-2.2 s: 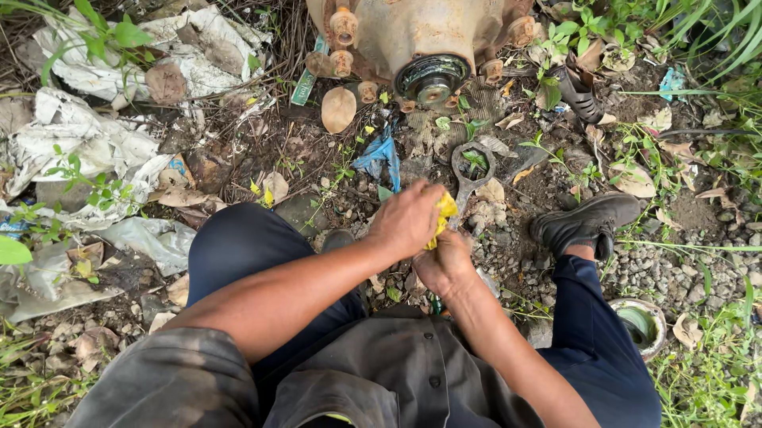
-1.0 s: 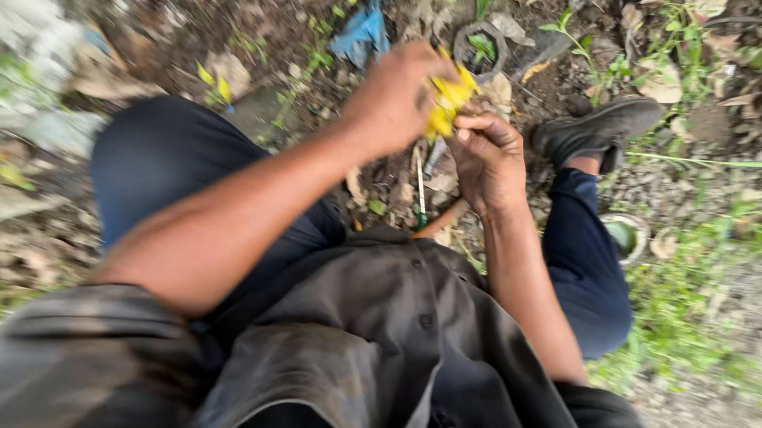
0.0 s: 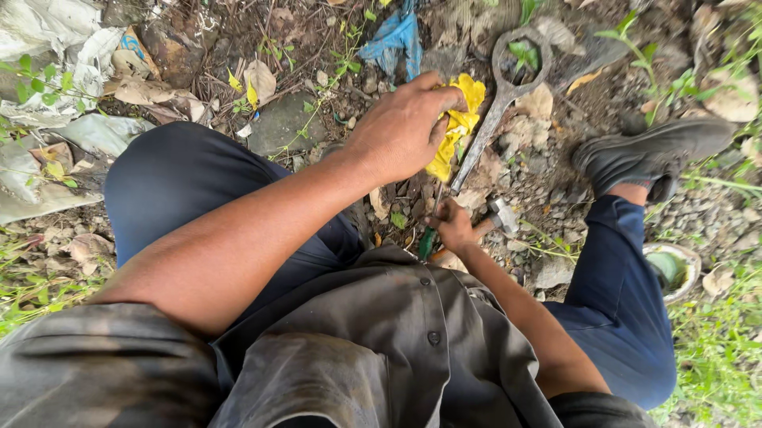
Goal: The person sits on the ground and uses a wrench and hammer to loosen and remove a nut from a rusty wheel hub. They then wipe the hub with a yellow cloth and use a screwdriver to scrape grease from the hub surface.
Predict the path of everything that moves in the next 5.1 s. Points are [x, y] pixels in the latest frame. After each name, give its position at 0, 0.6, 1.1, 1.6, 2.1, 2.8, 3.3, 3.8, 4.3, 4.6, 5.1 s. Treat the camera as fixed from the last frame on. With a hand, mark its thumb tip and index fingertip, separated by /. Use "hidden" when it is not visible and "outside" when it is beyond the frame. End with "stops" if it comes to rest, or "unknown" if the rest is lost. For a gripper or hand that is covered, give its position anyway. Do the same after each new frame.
yellow cloth: [457, 121] [461, 108] [417, 48] outside outside outside outside outside outside outside outside
green-handled screwdriver: [431, 228] [479, 221] [490, 220] [506, 219] [534, 218] [708, 41] [691, 23] outside outside outside outside
right hand: [428, 217]/[438, 209] [484, 186]/[487, 198] [427, 196]/[429, 168] [509, 280]/[519, 263] [518, 235]/[533, 204] outside outside outside outside unknown

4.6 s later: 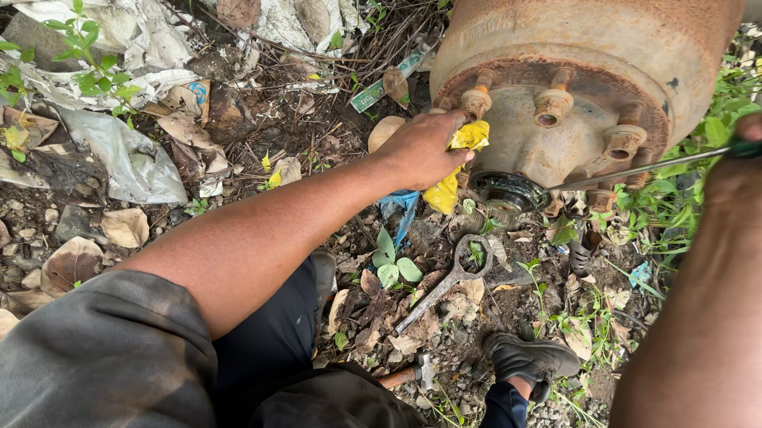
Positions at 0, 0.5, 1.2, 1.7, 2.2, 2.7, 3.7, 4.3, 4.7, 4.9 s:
green-handled screwdriver: [702, 156] [691, 167] [689, 164] [638, 180] [662, 155] [643, 170] [610, 169] [535, 156] [537, 159] [637, 188]
left hand: [469, 155]/[460, 113] [465, 151]/[453, 112] [462, 149]/[448, 110] [463, 149]/[449, 107] [460, 151]/[449, 109] [459, 150]/[449, 114] [462, 154]/[450, 117] [461, 156]/[452, 118] [455, 146]/[443, 114] [461, 148]/[445, 113]
right hand: outside/[757, 122] outside/[742, 141] outside/[738, 157] outside/[720, 154] [756, 128]/[727, 141] [758, 149]/[721, 152] [733, 154]/[684, 154] [581, 110]/[571, 118] [603, 127]/[584, 134] outside/[708, 167]

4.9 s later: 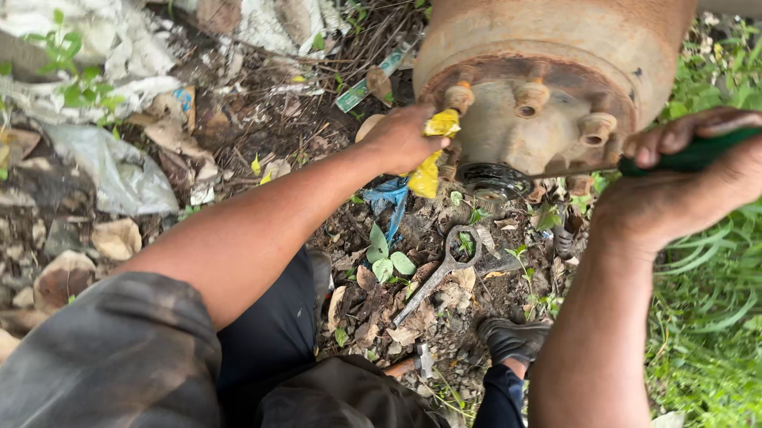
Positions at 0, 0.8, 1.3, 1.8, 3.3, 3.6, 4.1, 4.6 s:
yellow cloth: [432, 152] [407, 182] [410, 185] [409, 184] [425, 208] stops
green-handled screwdriver: [621, 166] [645, 178] [657, 165] [643, 148] [616, 196] [619, 198] [594, 217] [592, 223]
left hand: [450, 140]/[432, 106] [454, 159]/[420, 148] [457, 161]/[418, 146] [457, 163]/[419, 151] [440, 189]/[440, 161] [446, 192]/[441, 161] stops
right hand: [755, 140]/[688, 142] outside/[717, 163] outside/[727, 155] outside/[705, 128] [741, 204]/[676, 195] [746, 206]/[679, 197] [700, 244]/[651, 227] [696, 255]/[650, 232]

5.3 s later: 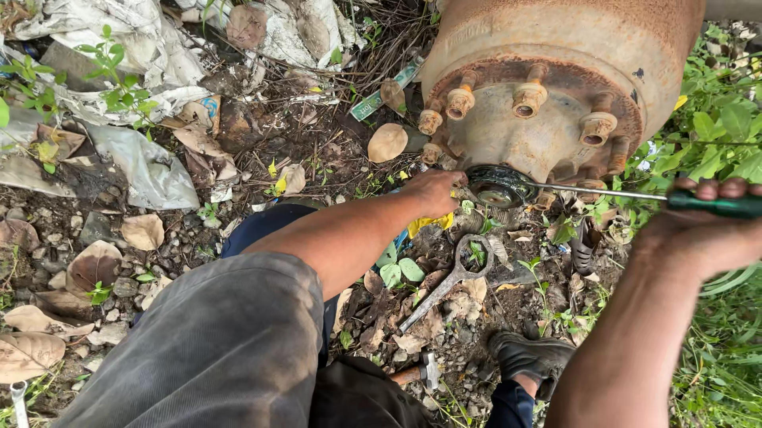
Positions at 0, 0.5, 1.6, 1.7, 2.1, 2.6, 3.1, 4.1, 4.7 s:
yellow cloth: [431, 221] [430, 221] [429, 222] [434, 222] [445, 207] [442, 209] [463, 223] [457, 215] hidden
green-handled screwdriver: [664, 199] [610, 160] [623, 162] [664, 184] [619, 186] [612, 207] [596, 186] [526, 235] [668, 334]
greasy metal ring washer: [499, 188] [499, 188] [499, 188] [499, 188] [499, 188] [492, 186] [496, 202] [493, 203] [593, 256]
left hand: [451, 207]/[459, 173] [445, 206]/[459, 171] [447, 205]/[459, 176] [450, 203]/[458, 175] [454, 193]/[457, 184] [458, 188]/[457, 183] [469, 211]/[465, 203] [462, 202]/[459, 186] unknown
right hand: outside/[741, 208] [731, 145]/[688, 140] [723, 153]/[693, 156] [757, 163]/[718, 171] [708, 172]/[684, 172] [699, 206]/[671, 202] [672, 169]/[652, 172] [506, 228]/[509, 225] [653, 320]/[653, 314]

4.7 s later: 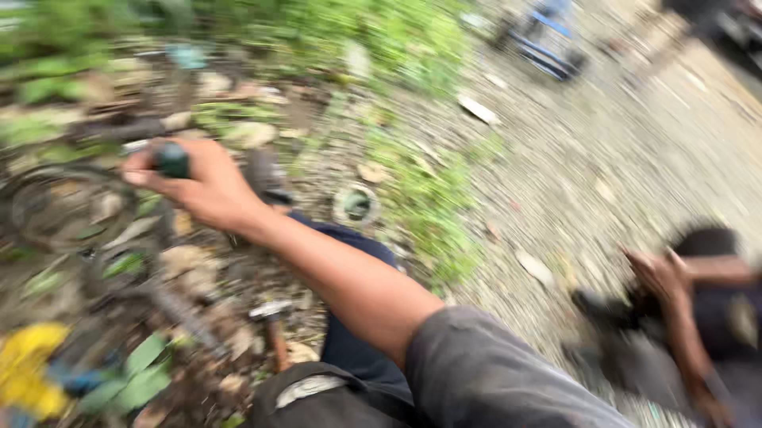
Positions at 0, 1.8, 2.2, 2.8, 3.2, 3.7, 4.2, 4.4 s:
yellow cloth: hidden hidden [98, 422] outside outside outside outside outside
green-handled screwdriver: [164, 162] [462, 229] [429, 157] [167, 282] [51, 285] [35, 286] [36, 286] [30, 293]
greasy metal ring washer: [67, 208] [377, 213] stops
right hand: [136, 183]/[136, 172] [449, 226]/[449, 220] [403, 152]/[401, 139] [118, 271]/[111, 262] [22, 305]/[19, 298] [2, 304]/[2, 297] [5, 306]/[7, 298] outside

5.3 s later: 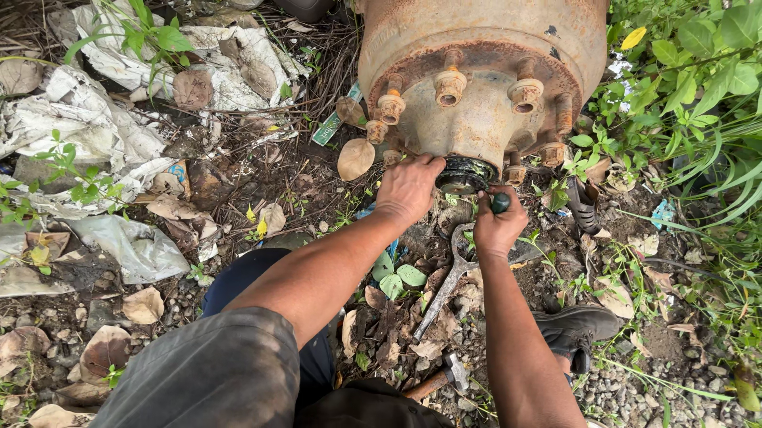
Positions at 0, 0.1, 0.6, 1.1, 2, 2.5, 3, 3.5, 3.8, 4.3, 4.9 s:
yellow cloth: [412, 224] [412, 225] [410, 231] [412, 233] [412, 233] [387, 235] [411, 241] [417, 236] [426, 238] [414, 221] [413, 220]
green-handled screwdriver: [497, 202] [501, 207] [591, 178] [561, 170] [556, 143] [586, 188] [607, 219] [605, 196] [577, 199] [599, 186] [501, 200]
left hand: [425, 193]/[436, 165] [421, 190]/[425, 169] [420, 201]/[418, 181] [422, 203]/[420, 181] [425, 206]/[418, 183] [417, 211]/[408, 196] [429, 213]/[419, 191] [438, 211]/[427, 189] [442, 214]/[431, 203] [440, 190]/[433, 192] [440, 196]/[430, 189]
right hand: [483, 194]/[488, 194] [492, 194]/[496, 191] [710, 133]/[690, 131] [658, 140]/[638, 134] [654, 103]/[617, 108] [641, 220]/[627, 204] [699, 217]/[660, 191] [710, 198]/[664, 181] [658, 192]/[621, 180] [620, 156]/[616, 156] [499, 209]/[510, 191]

